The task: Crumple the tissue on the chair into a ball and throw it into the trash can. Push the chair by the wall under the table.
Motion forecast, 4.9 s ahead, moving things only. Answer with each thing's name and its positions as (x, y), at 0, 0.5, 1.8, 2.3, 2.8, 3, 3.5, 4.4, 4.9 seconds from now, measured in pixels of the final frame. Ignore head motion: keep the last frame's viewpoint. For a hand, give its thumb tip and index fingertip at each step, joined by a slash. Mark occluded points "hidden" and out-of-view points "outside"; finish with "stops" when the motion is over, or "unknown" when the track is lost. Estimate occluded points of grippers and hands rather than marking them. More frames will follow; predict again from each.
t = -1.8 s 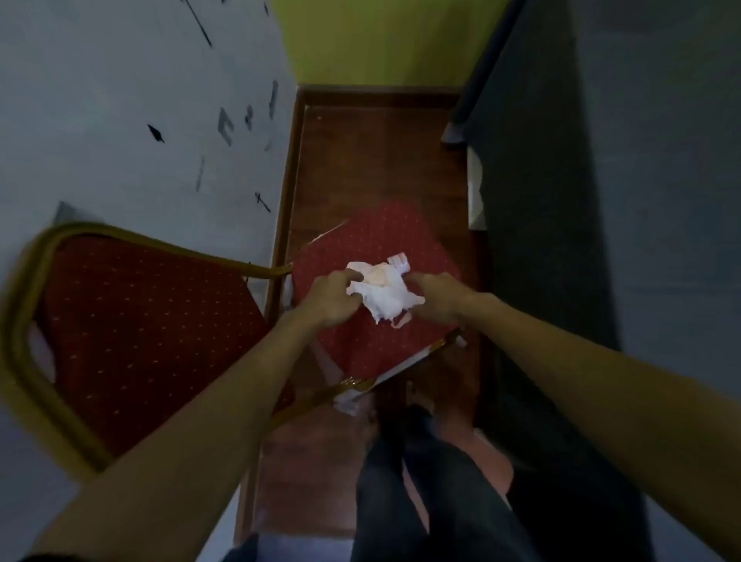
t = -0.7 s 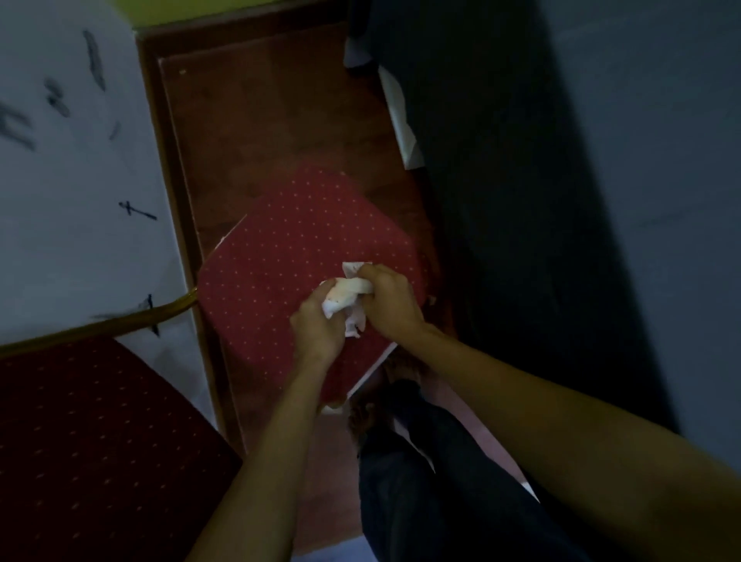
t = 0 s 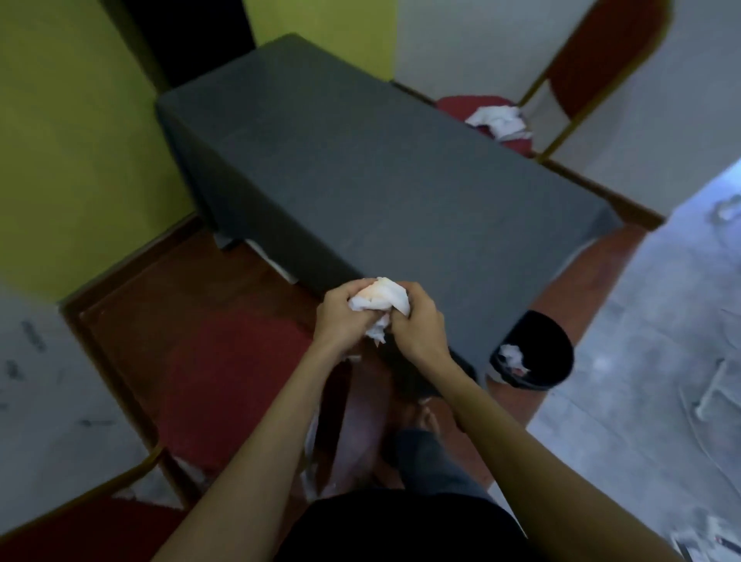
white tissue: (380, 300) (554, 302) (532, 345) (523, 357) stops
red chair with gold frame: (214, 411) (214, 411) (214, 411) (214, 411) (214, 411) (214, 411) (214, 411) (204, 447) (254, 370)
left hand: (387, 312)/(382, 284) (584, 303)/(555, 286) (548, 342)/(533, 330) (597, 294)/(589, 280) (407, 315)/(393, 289) (308, 371)/(296, 344) outside outside (55, 466)/(30, 456)
right hand: (395, 306)/(390, 293) (578, 313)/(567, 301) (556, 348)/(555, 346) (611, 296)/(595, 296) (462, 293)/(439, 312) (350, 348)/(339, 373) outside outside (117, 538)/(119, 461)

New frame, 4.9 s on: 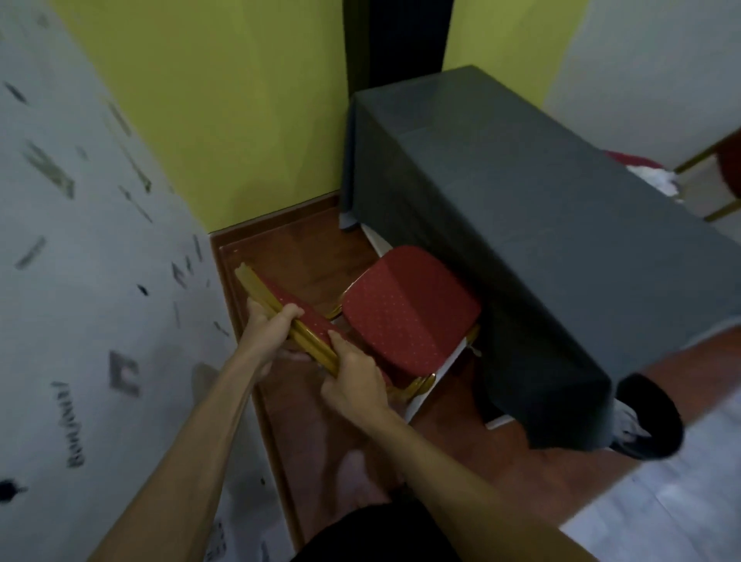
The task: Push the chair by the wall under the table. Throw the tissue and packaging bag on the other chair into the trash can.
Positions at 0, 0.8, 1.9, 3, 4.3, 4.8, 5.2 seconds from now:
red chair with gold frame: (376, 324) (412, 269) (389, 209) (411, 223) (428, 224) stops
left hand: (301, 309)/(282, 297) (380, 216)/(360, 206) (405, 182)/(385, 172) (456, 245)/(448, 239) outside outside outside
right hand: (325, 377)/(332, 326) (391, 276)/(402, 242) (417, 230)/(420, 199) (476, 278)/(475, 253) outside outside outside

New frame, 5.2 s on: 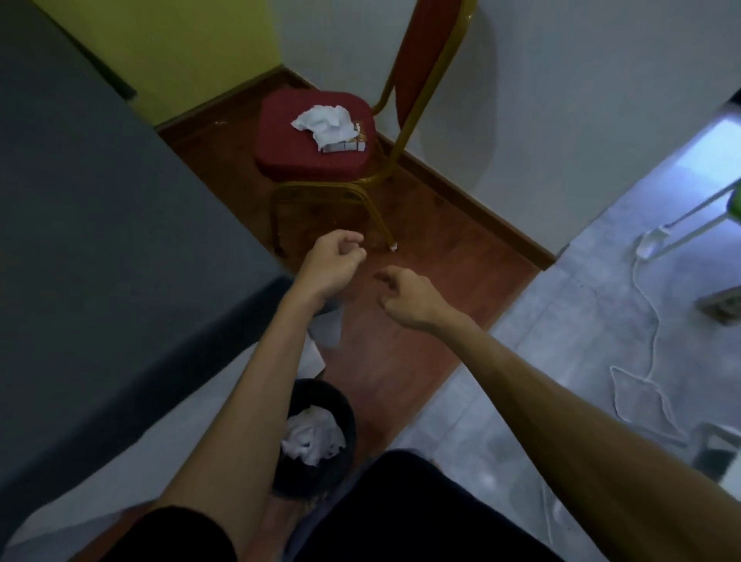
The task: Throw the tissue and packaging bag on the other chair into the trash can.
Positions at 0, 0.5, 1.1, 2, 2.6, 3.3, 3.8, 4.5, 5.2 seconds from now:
white tissue and snack wrapper: (330, 127) (330, 127) (330, 127) (330, 127) (328, 126) (330, 134) (284, 75) (180, 189) (284, 415)
left hand: (363, 248)/(365, 238) (392, 200)/(388, 196) (383, 72)/(374, 74) (346, 55)/(341, 63) (333, 111)/(322, 93) (316, 123)/(318, 124) (289, 66)/(291, 73) (176, 159)/(156, 158) (283, 422)/(275, 414)
right hand: (386, 298)/(377, 274) (429, 214)/(412, 201) (425, 75)/(406, 79) (368, 64)/(363, 72) (350, 130)/(348, 116) (340, 113)/(348, 116) (301, 45)/(286, 42) (184, 147)/(132, 147) (277, 400)/(248, 425)

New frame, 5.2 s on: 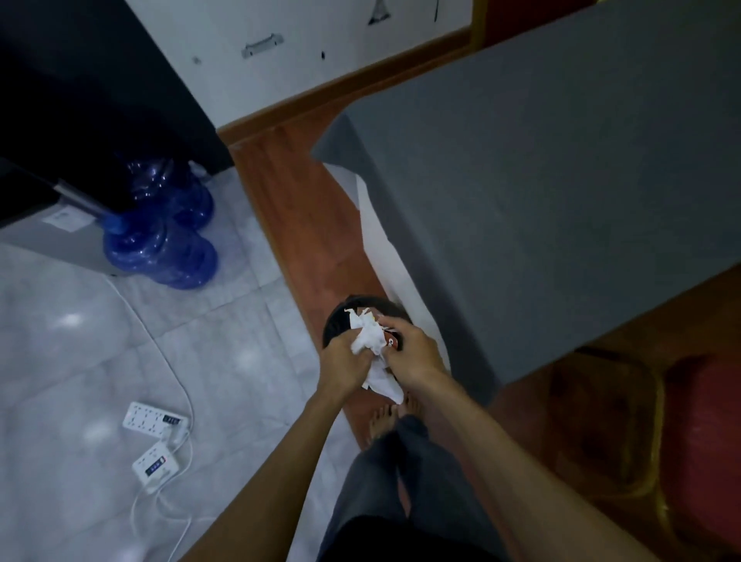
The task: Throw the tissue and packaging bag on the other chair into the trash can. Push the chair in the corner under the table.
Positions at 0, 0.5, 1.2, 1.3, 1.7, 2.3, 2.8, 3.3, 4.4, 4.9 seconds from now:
red chair with gold frame: (695, 446) (695, 446) (695, 446) (695, 446) (695, 446) (695, 446) (695, 446) outside outside outside
left hand: (365, 346)/(374, 340) (363, 344)/(357, 335) (374, 343)/(376, 317) (383, 337)/(387, 310) (530, 358)/(545, 338) outside outside outside outside outside
right hand: (383, 346)/(371, 319) (373, 342)/(374, 326) (392, 350)/(396, 322) (403, 354)/(406, 322) (578, 385)/(590, 352) outside outside outside outside outside

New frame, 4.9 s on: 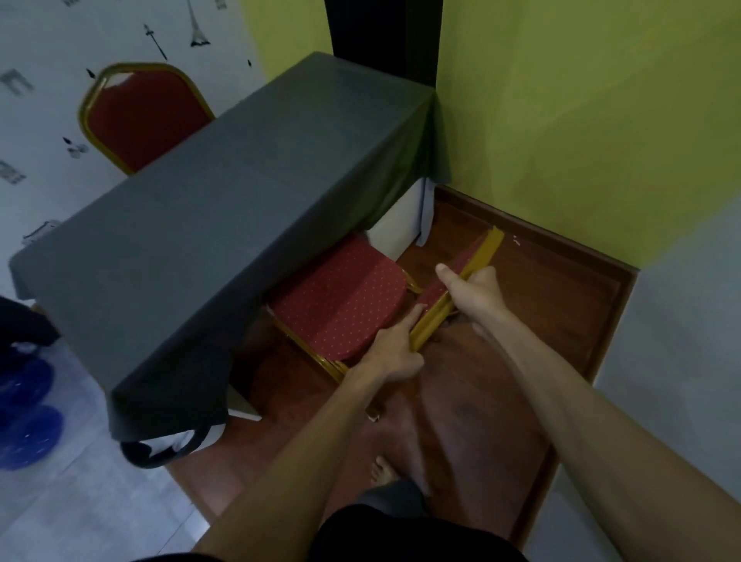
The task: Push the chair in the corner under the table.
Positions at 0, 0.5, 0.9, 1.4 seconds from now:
red chair with gold frame: (380, 304) (365, 267) (351, 233) (336, 221)
left hand: (417, 360)/(425, 298) (391, 315)/(398, 262) (334, 284)/(353, 231) (311, 272)/(331, 222)
right hand: (438, 265)/(461, 276) (410, 232)/(437, 240) (362, 208)/(387, 208) (336, 197)/(365, 194)

